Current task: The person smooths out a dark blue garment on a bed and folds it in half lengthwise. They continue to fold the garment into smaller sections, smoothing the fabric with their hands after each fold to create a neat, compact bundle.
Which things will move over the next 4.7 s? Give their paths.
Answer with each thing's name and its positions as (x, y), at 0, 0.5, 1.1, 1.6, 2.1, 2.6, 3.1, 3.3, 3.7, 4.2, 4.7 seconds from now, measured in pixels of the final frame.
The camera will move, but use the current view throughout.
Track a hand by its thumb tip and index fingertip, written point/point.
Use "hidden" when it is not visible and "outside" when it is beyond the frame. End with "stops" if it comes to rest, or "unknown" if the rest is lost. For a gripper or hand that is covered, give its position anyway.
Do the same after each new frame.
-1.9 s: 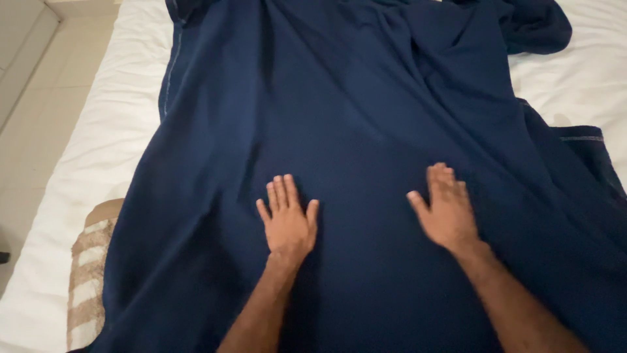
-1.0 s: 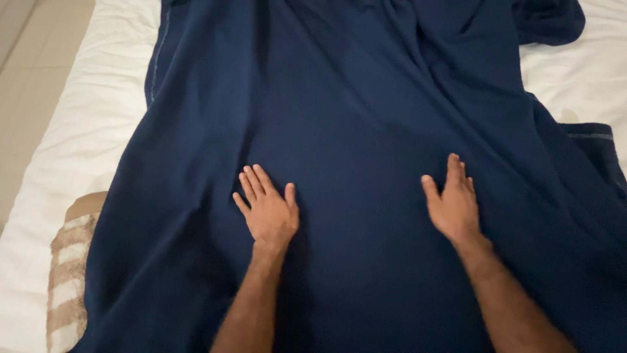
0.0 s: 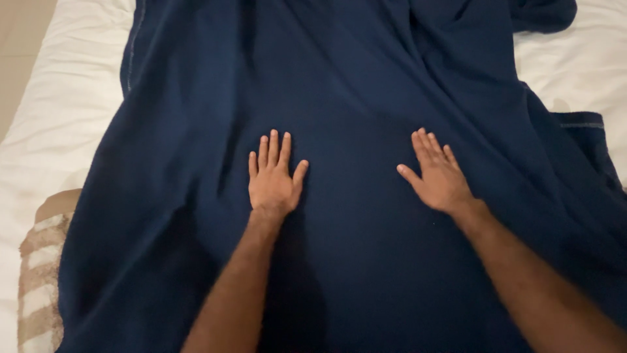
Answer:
dark blue garment: (333, 167) (333, 167) (342, 151) (366, 168) (368, 235) (381, 263) (342, 209) (340, 212) (354, 202) (362, 210) (358, 206)
left hand: (306, 162)/(286, 133) (301, 157)/(278, 129) (217, 145)/(207, 144) (188, 172)/(193, 160) (197, 295)/(208, 283) (250, 259)/(228, 266) (309, 226)/(287, 196) (285, 221)/(260, 198) (273, 211)/(235, 197) (345, 232)/(334, 200) (296, 211)/(266, 191)
right hand: (400, 166)/(417, 133) (410, 159)/(441, 123) (485, 136)/(495, 122) (551, 139)/(551, 144) (610, 217)/(608, 217) (576, 243)/(583, 237) (381, 224)/(391, 187) (397, 207)/(415, 174) (466, 190)/(500, 166) (397, 234)/(403, 197) (437, 206)/(465, 182)

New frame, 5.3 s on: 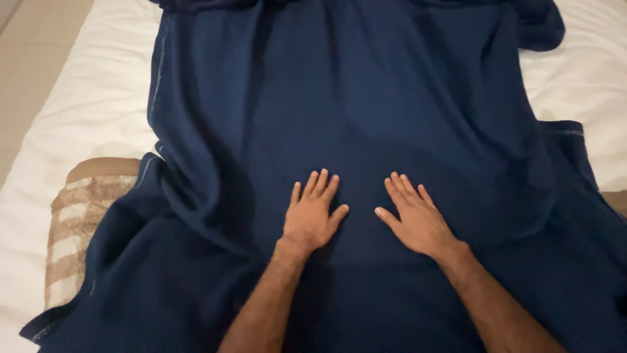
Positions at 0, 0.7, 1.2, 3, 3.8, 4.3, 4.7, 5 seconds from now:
left hand: (343, 206)/(334, 174) (305, 187)/(272, 164) (330, 188)/(320, 159) unknown
right hand: (381, 209)/(393, 177) (412, 189)/(437, 169) (380, 193)/(394, 163) (405, 159)/(436, 139) (408, 160)/(436, 138) (401, 162)/(416, 138) (381, 152)/(385, 124) (394, 137)/(415, 111)

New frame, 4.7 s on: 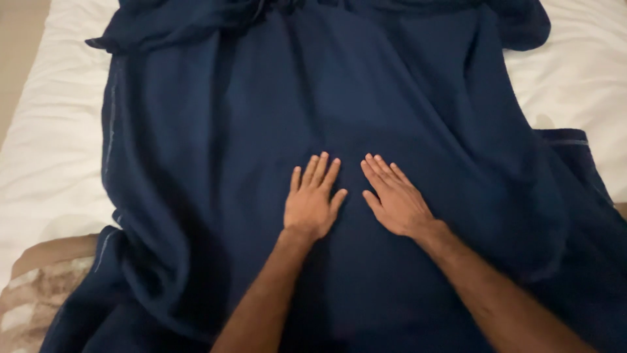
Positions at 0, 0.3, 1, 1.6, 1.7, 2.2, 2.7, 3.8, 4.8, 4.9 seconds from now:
dark blue garment: (328, 206) (328, 206) (328, 206) (328, 206) (328, 206) (333, 216) (321, 189) (342, 225) (340, 212) (340, 211)
left hand: (343, 189)/(333, 157) (296, 176)/(280, 148) (224, 205)/(187, 188) (279, 246)/(255, 218) (269, 244)/(241, 219) (203, 249)/(167, 227) (181, 189)/(159, 192) (188, 323)/(170, 321) (253, 262)/(209, 250) (254, 262)/(209, 250)
right hand: (369, 192)/(368, 159) (381, 172)/(399, 140) (427, 178)/(462, 153) (409, 237)/(433, 205) (415, 230)/(442, 201) (470, 200)/(493, 180) (468, 153)/(476, 150) (558, 267)/(572, 254) (439, 218)/(476, 191) (442, 214)/(482, 190)

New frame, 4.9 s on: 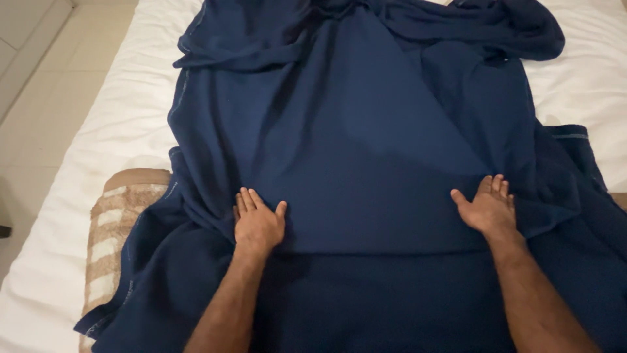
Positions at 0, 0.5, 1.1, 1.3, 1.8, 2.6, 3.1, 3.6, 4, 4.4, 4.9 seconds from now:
left hand: (284, 204)/(249, 190) (351, 231)/(342, 197) (323, 205)/(300, 184) (310, 202)/(285, 182) (286, 200)/(253, 183) (349, 231)/(327, 194) (315, 213)/(295, 185) (358, 230)/(341, 197) (312, 200)/(285, 183) (318, 204)/(291, 181) (300, 196)/(278, 175)
right hand: (454, 191)/(494, 175) (391, 217)/(401, 188) (406, 209)/(423, 188) (408, 209)/(426, 188) (443, 203)/(472, 187) (403, 217)/(418, 191) (420, 214)/(438, 191) (406, 217)/(417, 192) (411, 209)/(428, 189) (449, 205)/(485, 185) (422, 200)/(442, 179)

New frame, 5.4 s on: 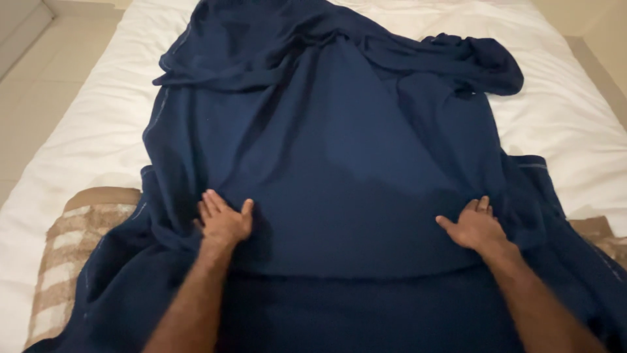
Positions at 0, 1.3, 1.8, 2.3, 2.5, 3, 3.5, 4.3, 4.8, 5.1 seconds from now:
dark blue garment: (333, 191) (323, 139) (324, 169) (327, 171) (327, 165) (328, 166) (327, 177) (326, 174) (326, 154) (333, 156)
left hand: (249, 201)/(209, 188) (265, 214)/(218, 186) (270, 232)/(227, 193) (299, 225)/(289, 194) (284, 211)/(267, 184) (274, 199)/(245, 173) (261, 209)/(249, 190) (270, 214)/(272, 211) (228, 167)/(223, 170) (212, 196)/(193, 206)
right hand: (438, 218)/(478, 198) (500, 208)/(504, 210) (475, 214)/(487, 202) (413, 210)/(423, 186) (438, 201)/(458, 172) (393, 212)/(409, 179) (381, 227)/(385, 205) (390, 207)/(390, 205) (364, 223)/(366, 220) (366, 220)/(374, 218)

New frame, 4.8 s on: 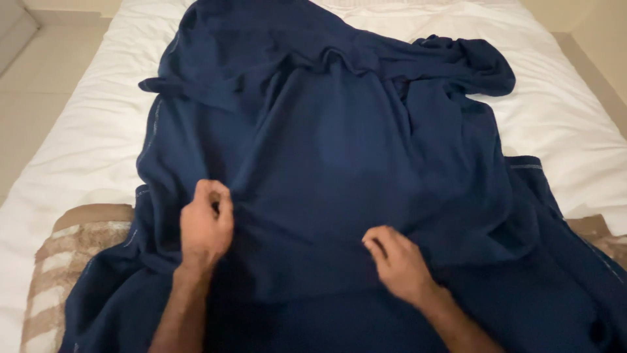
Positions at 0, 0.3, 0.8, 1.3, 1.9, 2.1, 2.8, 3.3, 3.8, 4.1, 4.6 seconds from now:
dark blue garment: (331, 191) (334, 187) (339, 181) (338, 182) (335, 198) (332, 203) (339, 203) (341, 198) (336, 169) (319, 146) (319, 142)
left hand: (227, 189)/(222, 191) (212, 219)/(192, 229) (231, 230)/(220, 237) (245, 248)/(237, 248) (235, 316)/(234, 277) (332, 266)/(335, 227) (273, 228)/(251, 211) (242, 219)/(209, 205) (273, 154)/(257, 135) (229, 131)/(212, 112) (207, 133)/(181, 114)
right hand: (370, 240)/(372, 236) (372, 235)/(379, 232) (523, 246)/(538, 241) (513, 259)/(515, 256) unknown

